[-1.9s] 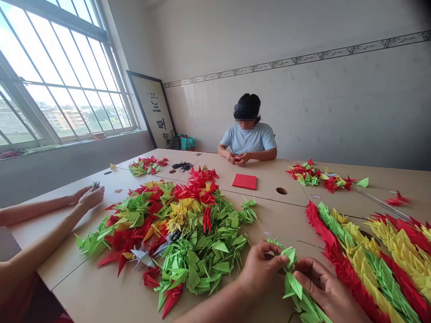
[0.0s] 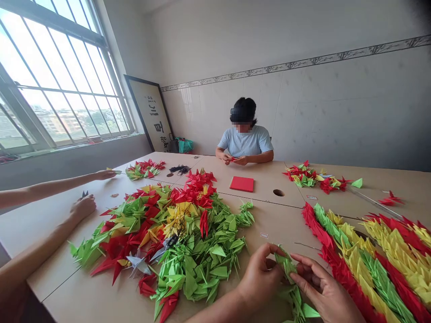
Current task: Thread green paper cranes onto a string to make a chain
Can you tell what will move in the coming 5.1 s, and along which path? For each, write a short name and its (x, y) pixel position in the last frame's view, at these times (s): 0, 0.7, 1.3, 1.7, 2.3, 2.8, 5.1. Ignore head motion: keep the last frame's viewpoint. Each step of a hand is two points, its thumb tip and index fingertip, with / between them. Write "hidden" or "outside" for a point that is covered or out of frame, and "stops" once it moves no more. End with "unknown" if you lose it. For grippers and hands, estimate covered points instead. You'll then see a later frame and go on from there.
string of green paper cranes: (292, 283) (291, 282) (290, 284) (289, 285) (289, 287) (286, 279) (284, 267)
left hand: (295, 263)/(284, 258) (295, 269)/(282, 258) (292, 270)/(285, 266) (298, 278)/(293, 260) (297, 273)/(302, 271) (290, 265)/(291, 256) (279, 254)/(272, 241)
right hand: (293, 271)/(290, 258) (289, 273)/(287, 271) (288, 276)/(291, 282) (289, 281)/(287, 280) (287, 275)/(286, 271) (287, 276)/(293, 281) unknown

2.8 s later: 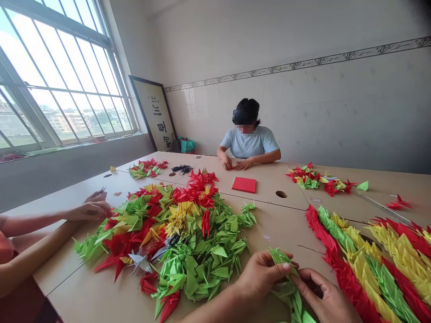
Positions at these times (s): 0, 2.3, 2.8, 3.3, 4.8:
string of green paper cranes: (288, 282) (286, 270) (285, 269) (285, 271) (283, 267)
left hand: (293, 267)/(293, 258) (281, 256)/(274, 243) (282, 254)/(274, 244) (285, 259)/(278, 250) (268, 242)/(263, 234)

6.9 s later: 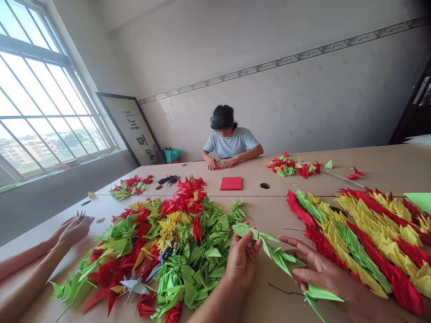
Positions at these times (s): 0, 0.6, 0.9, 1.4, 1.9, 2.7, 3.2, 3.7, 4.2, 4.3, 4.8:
string of green paper cranes: (277, 255) (273, 258) (271, 257) (274, 257) (273, 263) (274, 260) (276, 257) (280, 261) stops
left hand: (251, 231)/(246, 224) (256, 234)/(251, 227) (255, 234)/(250, 226) (260, 238)/(256, 229) (252, 234)/(248, 225) (259, 237)/(254, 229) (263, 239)/(258, 231) (280, 249)/(271, 239) (287, 261)/(279, 242) (291, 269)/(278, 242) (290, 262)/(279, 249)
right hand: (292, 265)/(276, 239) (277, 269)/(271, 250) (278, 272)/(267, 252) (276, 274)/(265, 243) (286, 292)/(272, 274) (276, 265)/(272, 246) (280, 254)/(279, 249) (285, 253)/(282, 250) (285, 253)/(281, 251) (285, 253)/(280, 250) (279, 256)/(276, 252)

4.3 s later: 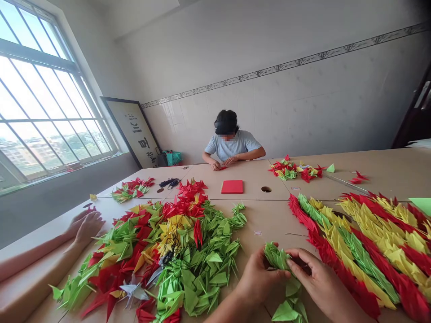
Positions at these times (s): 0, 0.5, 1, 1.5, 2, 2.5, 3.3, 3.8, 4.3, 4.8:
left hand: (294, 276)/(280, 248) (292, 268)/(281, 255) (281, 257)/(274, 244) (284, 260)/(279, 246) (278, 252)/(280, 249) (273, 247)/(280, 253) (279, 253)/(280, 252) (279, 253)/(273, 249) (279, 255)/(274, 249) (274, 250)/(269, 245)
right hand: (287, 259)/(282, 255) (282, 262)/(278, 257) (284, 260)/(285, 261) (286, 260)/(285, 259) (286, 262)/(286, 258) (284, 265)/(284, 262) (282, 263)/(284, 261) (288, 268)/(286, 267) (290, 281)/(294, 287) (289, 264)/(288, 266)

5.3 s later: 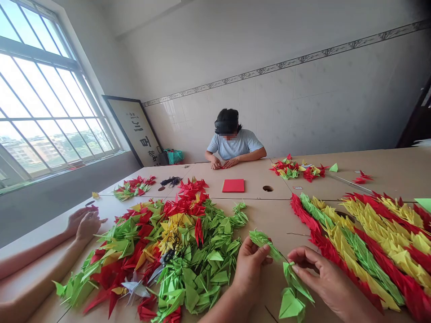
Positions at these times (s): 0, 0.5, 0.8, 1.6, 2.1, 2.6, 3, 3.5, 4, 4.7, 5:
left hand: (270, 245)/(266, 241) (276, 248)/(271, 243) (276, 248)/(271, 242) (271, 244)/(266, 243) (270, 245)/(267, 243) (280, 250)/(274, 248) (288, 262)/(280, 252) (284, 256)/(278, 250) (275, 247)/(274, 245) (273, 246)/(276, 247) (279, 252)/(278, 249)
right hand: (291, 264)/(289, 262) (295, 259)/(294, 264) (290, 262)/(288, 267) (289, 265)/(282, 268) (290, 274)/(284, 276) (287, 264)/(283, 260) (289, 263)/(285, 259) (286, 261)/(282, 257) (286, 265)/(281, 258) (284, 269)/(281, 262) (287, 265)/(286, 260)

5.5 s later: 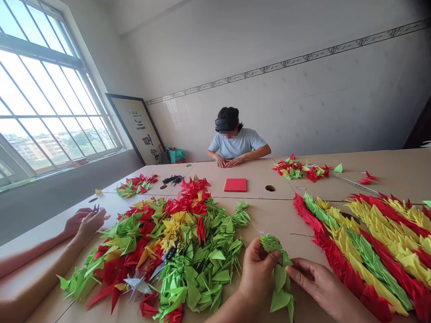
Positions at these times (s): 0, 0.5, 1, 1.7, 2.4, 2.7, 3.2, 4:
string of green paper cranes: (279, 263) (279, 260) (282, 259) (280, 257) (283, 256) (279, 255) (277, 255) (275, 253)
left hand: (286, 253)/(279, 247) (279, 248)/(272, 243) (283, 251)/(275, 248) (282, 249)/(274, 245) (293, 264)/(279, 248) (288, 257)/(274, 245) (284, 254)/(272, 242) (279, 250)/(268, 240)
right hand: (284, 271)/(283, 274) (283, 272)/(286, 279) (291, 260)/(290, 260) (285, 269)/(286, 266) (289, 265)/(287, 256) (295, 265)/(289, 249) (292, 273)/(282, 260) (292, 274)/(283, 258)

